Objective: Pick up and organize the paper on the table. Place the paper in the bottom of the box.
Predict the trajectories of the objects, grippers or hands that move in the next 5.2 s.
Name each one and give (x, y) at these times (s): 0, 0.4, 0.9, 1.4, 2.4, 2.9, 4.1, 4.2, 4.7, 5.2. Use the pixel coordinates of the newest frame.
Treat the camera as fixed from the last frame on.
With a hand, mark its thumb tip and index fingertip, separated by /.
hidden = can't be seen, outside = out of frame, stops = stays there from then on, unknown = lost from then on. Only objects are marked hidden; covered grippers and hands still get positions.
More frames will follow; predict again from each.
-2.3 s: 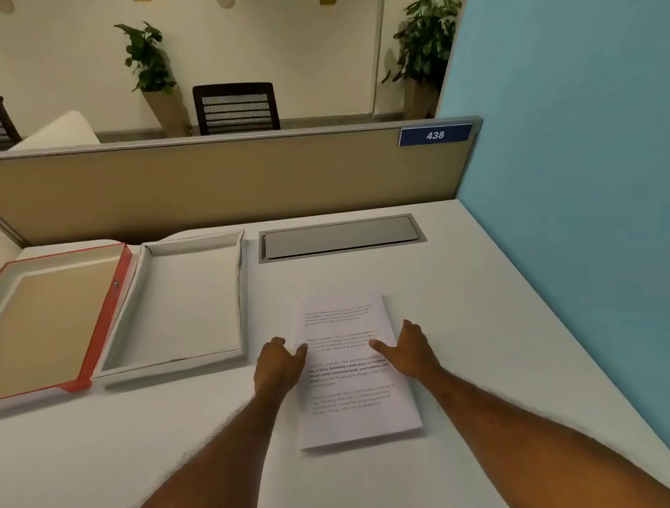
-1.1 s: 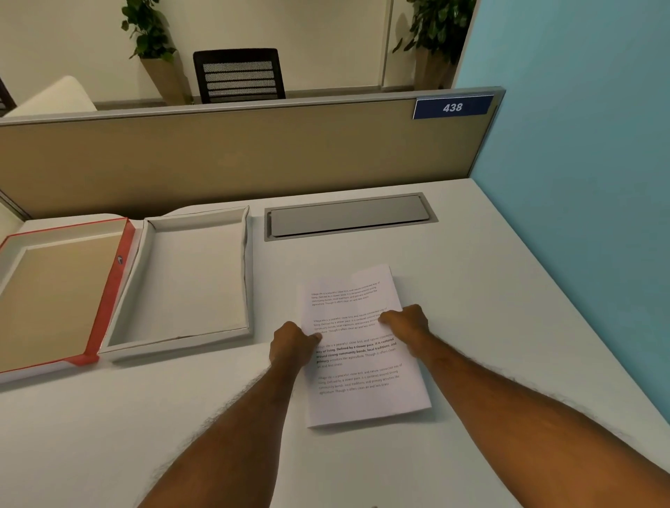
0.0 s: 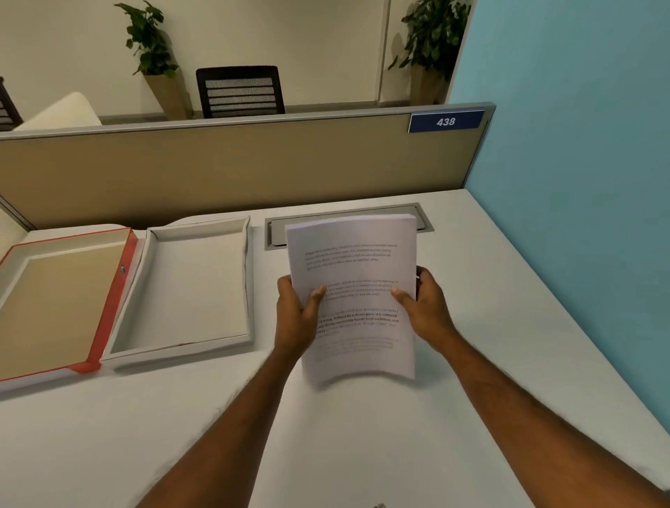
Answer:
stack of printed white paper: (355, 301) (349, 285) (350, 288) (348, 284) (340, 285) (293, 287) (188, 281) (189, 282) (185, 281) (183, 284)
left hand: (321, 285)/(304, 277) (317, 280)/(297, 269) (284, 224)/(298, 243) (309, 288)/(296, 272) (301, 290)/(296, 292) (247, 282)/(245, 289) (152, 276)/(150, 280) (155, 278)/(152, 280) (161, 285)/(145, 278) (95, 321)/(66, 308)
right hand: (393, 286)/(400, 272) (382, 277)/(389, 262) (407, 216)/(395, 232) (384, 277)/(394, 261) (375, 277)/(378, 280) (328, 269)/(333, 276) (214, 266)/(227, 270) (215, 267)/(228, 271) (204, 275)/(221, 263) (131, 320)/(154, 287)

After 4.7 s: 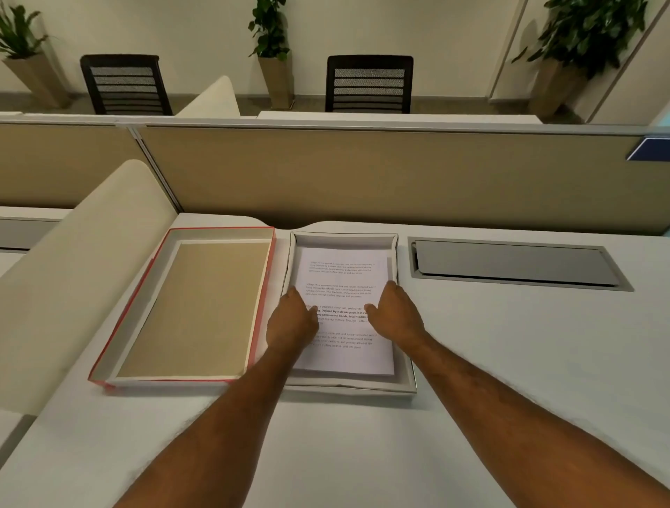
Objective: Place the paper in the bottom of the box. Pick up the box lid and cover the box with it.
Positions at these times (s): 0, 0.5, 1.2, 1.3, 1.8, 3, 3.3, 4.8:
red-edged box lid: (197, 304) (197, 304) (201, 303) (202, 302) (186, 285) (286, 269) (311, 273) (341, 302)
left hand: (319, 308)/(300, 294) (260, 341)/(229, 316) (166, 367)/(100, 396) (169, 370)/(122, 394) (159, 344)/(87, 351) (199, 319)/(216, 322) (230, 322)/(241, 314) (284, 339)/(274, 321)
right hand: (365, 306)/(380, 292) (298, 350)/(317, 313) (219, 374)/(257, 350) (220, 373)/(255, 355) (222, 354)/(249, 337) (316, 273)/(319, 261) (366, 282)/(362, 277) (390, 335)/(406, 310)

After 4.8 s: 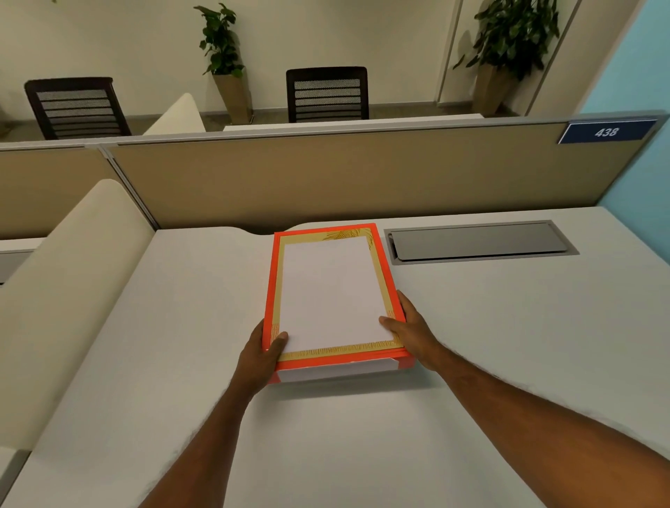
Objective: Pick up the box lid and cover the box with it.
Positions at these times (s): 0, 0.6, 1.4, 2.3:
left hand: (285, 332)/(272, 318) (291, 342)/(274, 326) (316, 271)/(302, 252) (324, 312)/(310, 287)
right hand: (382, 316)/(393, 292) (379, 326)/(394, 303) (354, 258)/(366, 236) (358, 308)/(369, 280)

